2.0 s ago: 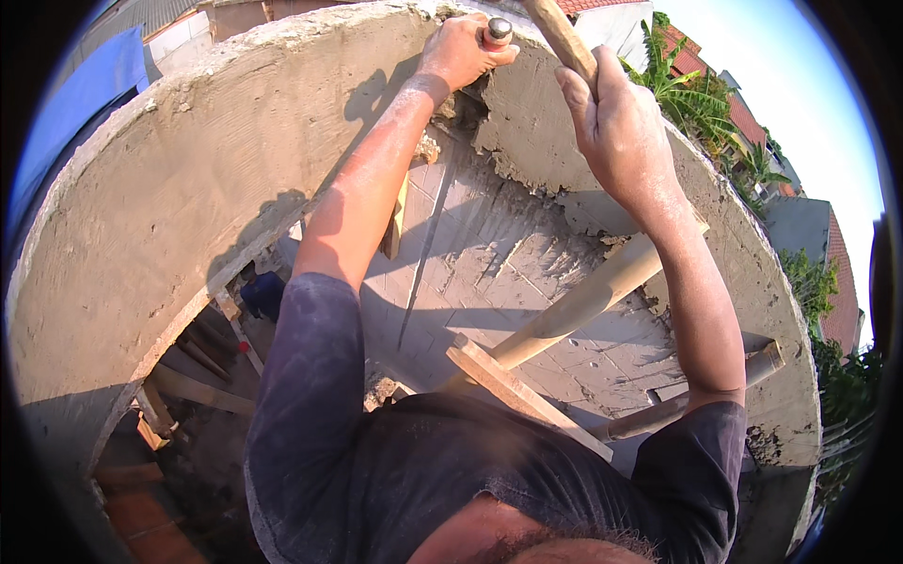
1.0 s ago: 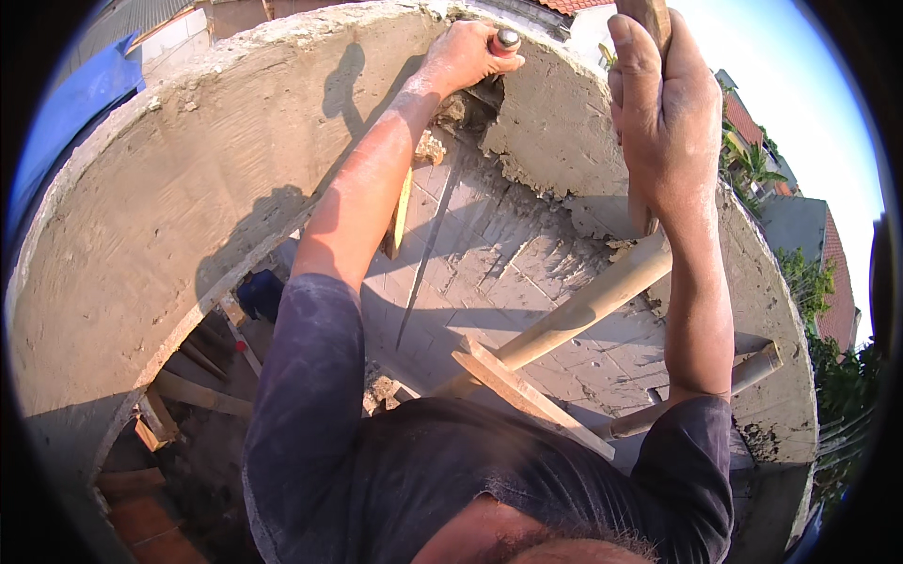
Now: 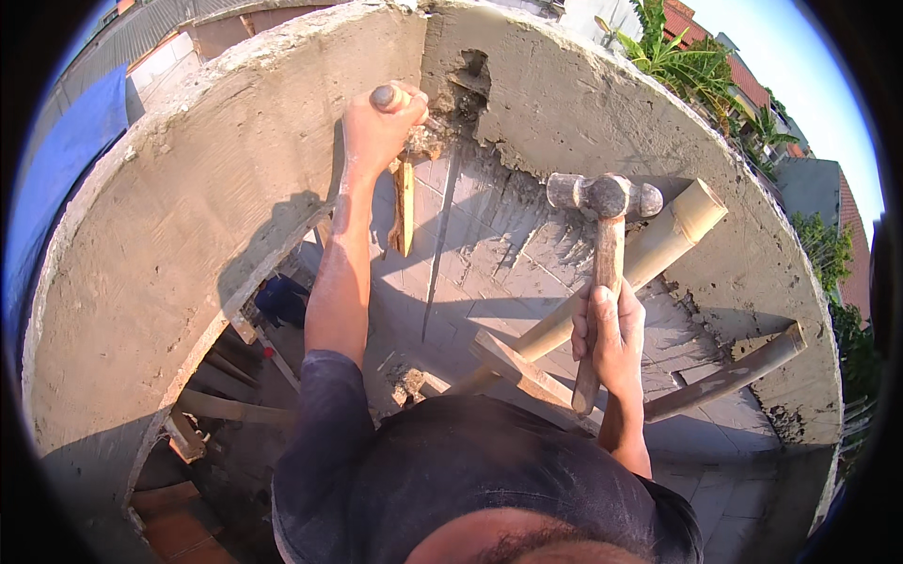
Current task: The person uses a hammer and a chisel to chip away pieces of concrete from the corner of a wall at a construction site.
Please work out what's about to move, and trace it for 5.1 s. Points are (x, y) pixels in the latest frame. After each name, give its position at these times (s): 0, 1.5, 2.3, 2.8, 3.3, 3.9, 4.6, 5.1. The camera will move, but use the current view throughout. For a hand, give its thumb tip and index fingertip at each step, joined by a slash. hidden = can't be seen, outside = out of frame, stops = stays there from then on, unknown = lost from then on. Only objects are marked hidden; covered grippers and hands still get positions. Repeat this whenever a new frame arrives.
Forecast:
ball-peen hammer with wooden handle: (610, 257) (686, 110) (660, 118) (691, 173) (653, 283) (674, 237) (733, 101) (594, 64)
steel chisel with orange grip: (398, 104) (493, 27) (471, 31) (448, 46) (413, 106) (441, 48) (494, 24) (488, 23)
left hand: (421, 99)/(422, 101) (516, 30)/(498, 24) (499, 48)/(468, 47) (472, 45)/(455, 56) (435, 107)/(428, 95) (487, 57)/(481, 37) (521, 38)/(499, 15) (512, 40)/(497, 19)
right hand: (599, 282)/(586, 290) (589, 5)/outside outside (685, 212)/(655, 208) (650, 300)/(629, 298) (655, 260)/(645, 249) (650, 130)/(665, 103) (588, 96)/(609, 103)

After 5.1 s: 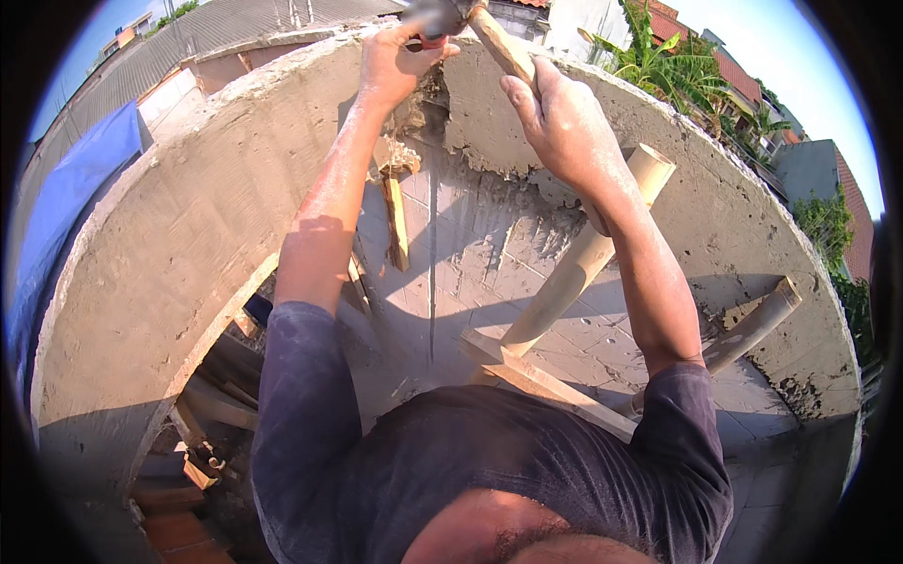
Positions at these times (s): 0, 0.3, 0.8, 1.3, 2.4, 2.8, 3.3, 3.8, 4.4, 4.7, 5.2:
ball-peen hammer with wooden handle: (511, 56) (510, 56) (503, 52) (575, 42) (494, 42) (611, 126) (621, 245) (601, 247) stops
steel chisel with orange grip: (433, 41) (438, 37) (422, 43) (416, 29) (436, 38) (396, 56) (381, 80) (409, 53) (418, 63) (422, 61) (399, 127)
left hand: (455, 53)/(441, 37) (461, 48)/(443, 31) (442, 52)/(427, 43) (433, 31)/(407, 21) (453, 43)/(435, 30) (402, 38)/(391, 44) (394, 66)/(386, 59) (421, 46)/(410, 43) (435, 67)/(427, 69) (436, 64)/(428, 66) (422, 126)/(407, 133)
right hand: (507, 84)/(534, 88) (506, 90)/(533, 90) (502, 82)/(527, 90) (553, 71)/(553, 81) (487, 63)/(516, 64) (594, 146)/(578, 157) (613, 259)/(594, 268) (594, 263)/(584, 276) stops

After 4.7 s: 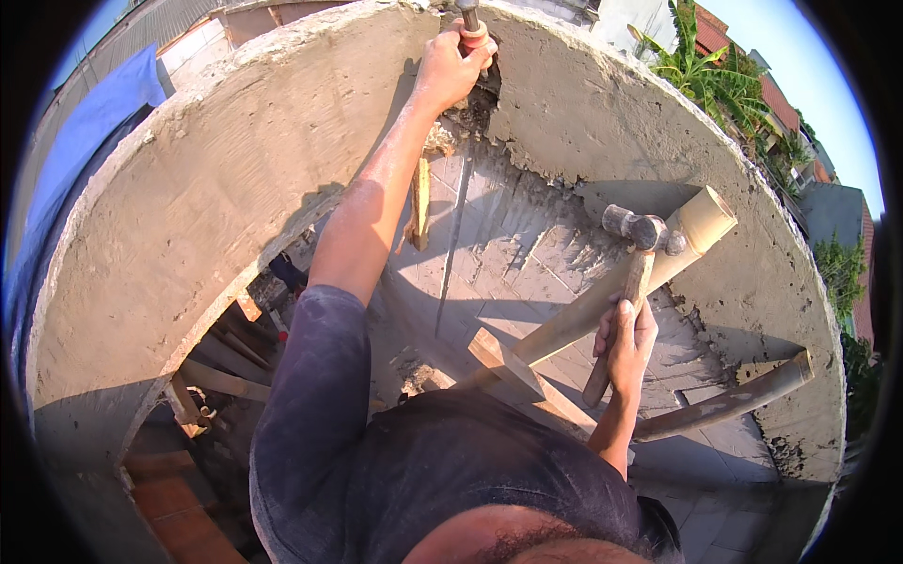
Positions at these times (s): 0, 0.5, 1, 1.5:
steel chisel with orange grip: (474, 39) (439, 107) (465, 262) (420, 250)
left hand: (489, 45)/(479, 45) (463, 110)/(446, 116) (461, 231)/(472, 265) (403, 241)/(422, 242)

